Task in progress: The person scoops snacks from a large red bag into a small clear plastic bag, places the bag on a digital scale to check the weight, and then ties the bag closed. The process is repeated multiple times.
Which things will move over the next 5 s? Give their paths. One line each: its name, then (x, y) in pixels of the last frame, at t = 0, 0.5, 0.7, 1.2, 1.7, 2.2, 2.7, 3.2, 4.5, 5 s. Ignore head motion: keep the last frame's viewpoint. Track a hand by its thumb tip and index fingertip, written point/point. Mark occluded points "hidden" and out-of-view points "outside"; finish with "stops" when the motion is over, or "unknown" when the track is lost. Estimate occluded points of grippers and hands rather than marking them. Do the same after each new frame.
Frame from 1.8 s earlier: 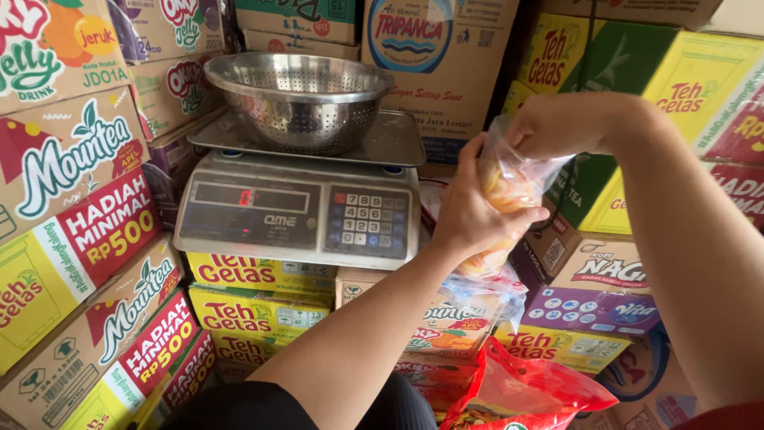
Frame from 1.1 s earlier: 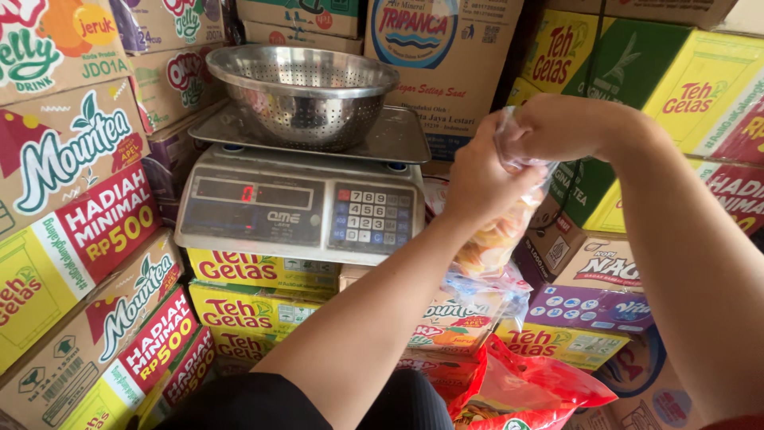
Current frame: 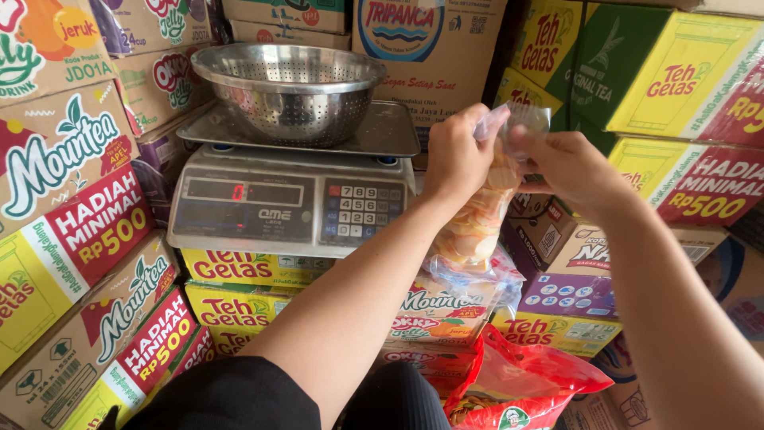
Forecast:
clear plastic bag filled with snacks: (482, 201) (484, 195) (486, 200) (483, 203) (481, 203) (488, 190) (482, 201) hidden (472, 174) (479, 196)
left hand: (505, 112)/(490, 127) (517, 100)/(499, 112) (520, 126)/(500, 109) (530, 124)/(516, 124) (523, 203)/(485, 95) (509, 208)/(482, 114) (502, 217)/(486, 192) (482, 212)/(482, 194) (478, 126)/(468, 121) (521, 112)/(490, 120)
right hand: (520, 134)/(506, 151) (528, 117)/(511, 133) (547, 132)/(526, 138) (529, 142)/(507, 142) (522, 127)/(495, 133) (521, 125)/(501, 133) (502, 149)/(477, 181) (479, 187)/(468, 215) (525, 104)/(519, 107) (502, 145)/(507, 140)

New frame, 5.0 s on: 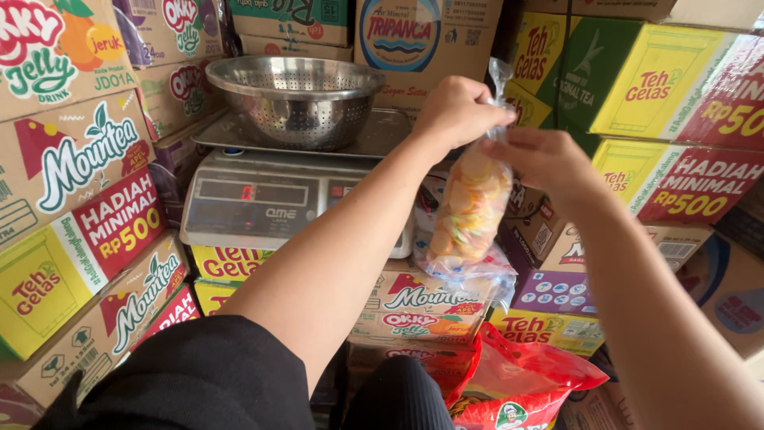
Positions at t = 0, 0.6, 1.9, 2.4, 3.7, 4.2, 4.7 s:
clear plastic bag filled with snacks: (474, 197) (486, 202) (489, 171) (481, 182) (474, 226) (461, 228) (526, 229)
left hand: (511, 118)/(483, 125) (526, 208)/(472, 112) (502, 181)/(495, 162) (509, 190)/(508, 163) (515, 158)/(515, 180) (488, 181)/(498, 182) (544, 125)/(542, 131)
right hand: (494, 149)/(500, 144) (520, 132)/(507, 154) (522, 139)/(498, 159) (526, 156)/(500, 179) (519, 164)/(513, 146) (545, 196)/(539, 202) (530, 179)/(528, 158)

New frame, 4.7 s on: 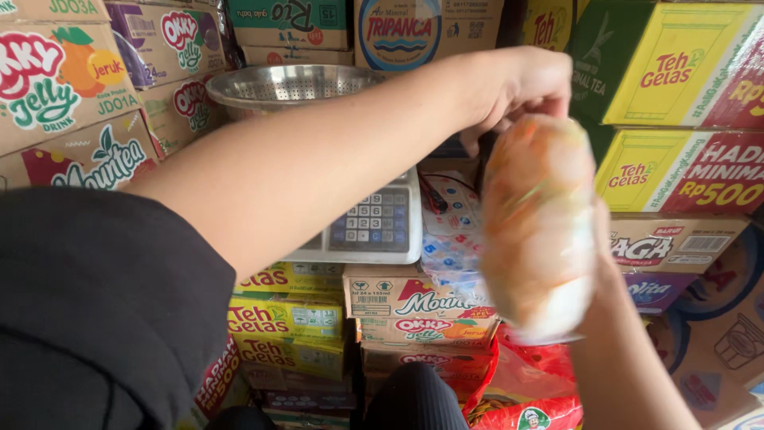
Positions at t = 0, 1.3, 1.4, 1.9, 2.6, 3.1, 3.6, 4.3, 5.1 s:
clear plastic bag filled with snacks: (540, 225) (480, 208) (480, 205) (484, 221) (494, 228) (484, 224) (489, 221) (485, 219) (482, 224)
left hand: (554, 116)/(552, 122) (475, 135)/(476, 140) (484, 132)/(480, 139) (516, 151)/(516, 142) (501, 177)/(507, 148) (492, 149)/(484, 133) (489, 147)/(478, 116) (486, 149)/(466, 116) (502, 152)/(493, 148)
right hand: (541, 173)/(537, 151) (484, 156)/(484, 156) (490, 157)/(494, 148) (537, 131)/(527, 142) (507, 156)/(532, 137) (511, 154)/(558, 145) (510, 156)/(555, 137) (505, 156)/(503, 140) (514, 156)/(518, 150)

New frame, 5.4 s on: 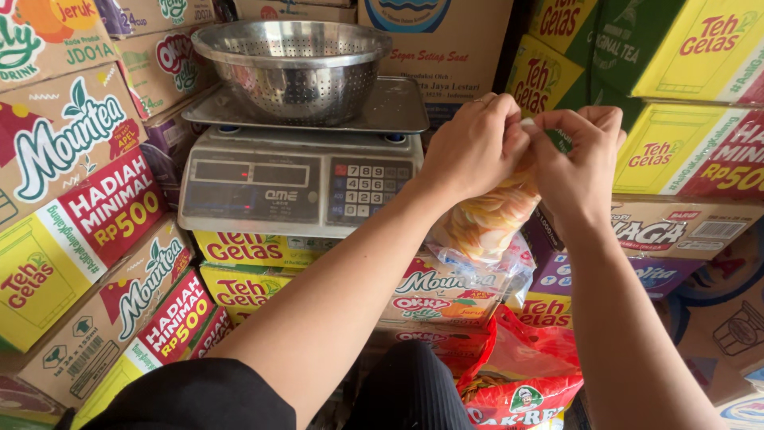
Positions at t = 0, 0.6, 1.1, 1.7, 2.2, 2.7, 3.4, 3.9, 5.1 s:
clear plastic bag filled with snacks: (492, 205) (488, 205) (489, 205) (492, 203) (492, 202) (495, 202) (497, 205) (496, 203) (413, 174)
left hand: (520, 130)/(509, 121) (513, 131)/(520, 121) (520, 113)/(511, 118) (550, 116)/(547, 111) (536, 126)/(537, 110) (532, 123)/(534, 128) (525, 137)/(525, 131) (518, 133)/(523, 125) (403, 55)/(413, 59)
right hand: (529, 130)/(538, 131) (534, 135)/(526, 126) (528, 141)/(535, 129) (547, 127)/(546, 126) (540, 107)/(541, 117) (548, 87)/(559, 115) (529, 126)/(539, 156) (529, 94)/(529, 132) (418, 76)/(421, 58)

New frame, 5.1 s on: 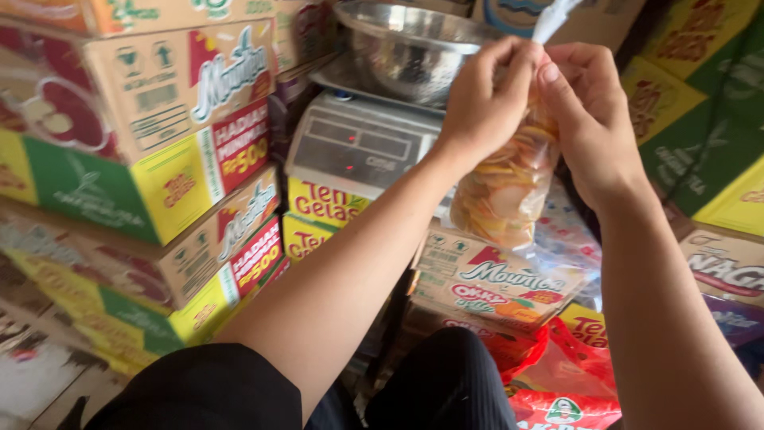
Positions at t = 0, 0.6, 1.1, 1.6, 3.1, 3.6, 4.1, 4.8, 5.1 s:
clear plastic bag filled with snacks: (511, 167) (356, 194) (168, 285) hidden hidden hidden hidden hidden hidden
empty clear plastic bag: hidden hidden hidden hidden (569, 241) (572, 235) (566, 235) (598, 243) (626, 251)
left hand: (532, 52)/(536, 58) (375, 72)/(381, 88) (216, 139)/(222, 145) (260, 94)/(260, 93) (541, 247)/(549, 237) (542, 235)/(551, 226) (533, 237)/(552, 215) (638, 254)/(599, 248) (673, 231)/(651, 217)
right hand: (547, 73)/(549, 57) (365, 133)/(368, 89) (177, 220)/(205, 155) (269, 147)/(266, 128) (576, 260)/(576, 247) (566, 258)/(558, 238) (555, 258)/(559, 253) (642, 248)/(622, 246) (686, 211)/(674, 215)

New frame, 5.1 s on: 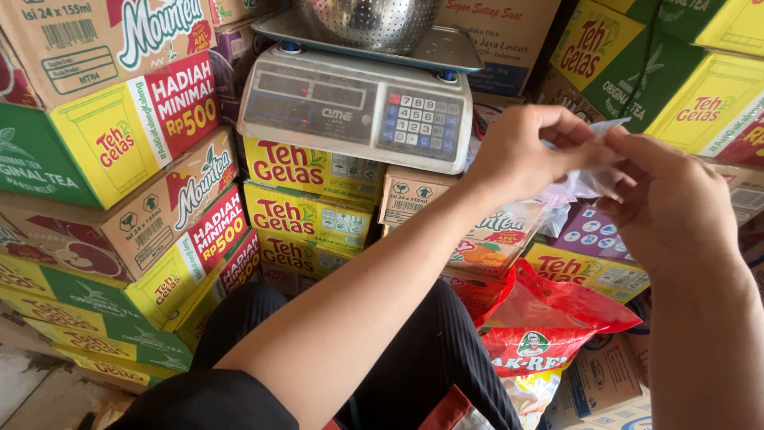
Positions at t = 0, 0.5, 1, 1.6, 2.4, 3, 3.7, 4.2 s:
empty clear plastic bag: (575, 179) (571, 164) (567, 177) (574, 164) (565, 168) (571, 154) (619, 229) (644, 304)
left hand: (614, 151)/(595, 144) (544, 124)/(556, 132) (541, 123)/(536, 147) (551, 130)/(536, 128) (541, 150)/(552, 124) (527, 130)/(528, 97) (614, 192)/(613, 158) (660, 268)/(665, 252)
right hand: (625, 133)/(615, 138) (625, 161)/(608, 139) (638, 167)/(623, 163) (591, 166)/(652, 140) (590, 145)/(629, 122) (611, 153)/(685, 115) (629, 206)/(659, 162) (662, 273)/(670, 243)

